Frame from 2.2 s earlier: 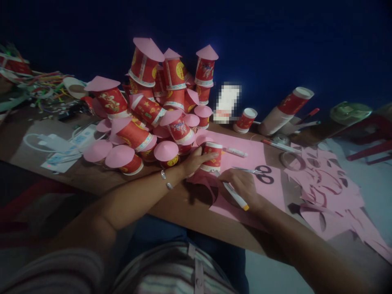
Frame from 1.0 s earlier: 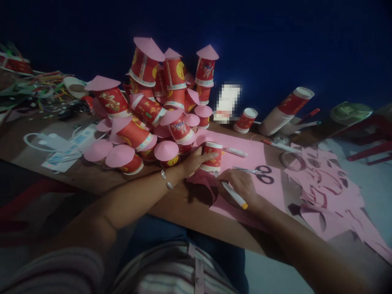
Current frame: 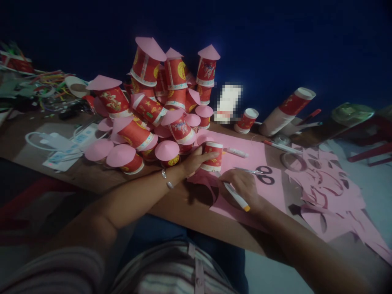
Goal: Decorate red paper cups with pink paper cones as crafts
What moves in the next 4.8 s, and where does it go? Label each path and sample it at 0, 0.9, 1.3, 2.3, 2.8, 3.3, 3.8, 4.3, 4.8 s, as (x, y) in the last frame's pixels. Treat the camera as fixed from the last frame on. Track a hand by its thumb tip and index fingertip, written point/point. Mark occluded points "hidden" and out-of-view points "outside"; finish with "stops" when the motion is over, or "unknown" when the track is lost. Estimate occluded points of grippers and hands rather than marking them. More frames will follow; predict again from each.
left hand: (218, 154)/(217, 150) (220, 155)/(217, 151) (218, 152)/(216, 149) (218, 153)/(216, 149) (219, 154)/(216, 151) (219, 155)/(217, 149) (220, 154)/(219, 149) (216, 152)/(216, 142) (218, 154)/(217, 145)

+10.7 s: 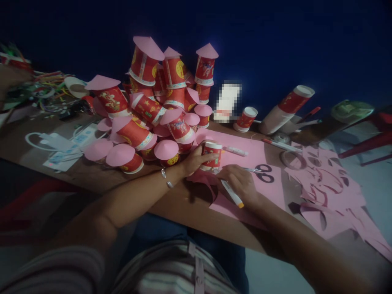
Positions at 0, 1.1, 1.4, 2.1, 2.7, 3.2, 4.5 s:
white pen with orange end: (232, 193) (234, 199) (231, 201) (232, 198) (232, 197) (231, 196) (231, 192)
right hand: (217, 178)/(216, 180) (217, 182)/(217, 186) (214, 185)/(214, 188) (216, 183)/(215, 185) (215, 182)/(216, 184) (215, 183)/(215, 183) (215, 179)/(217, 180)

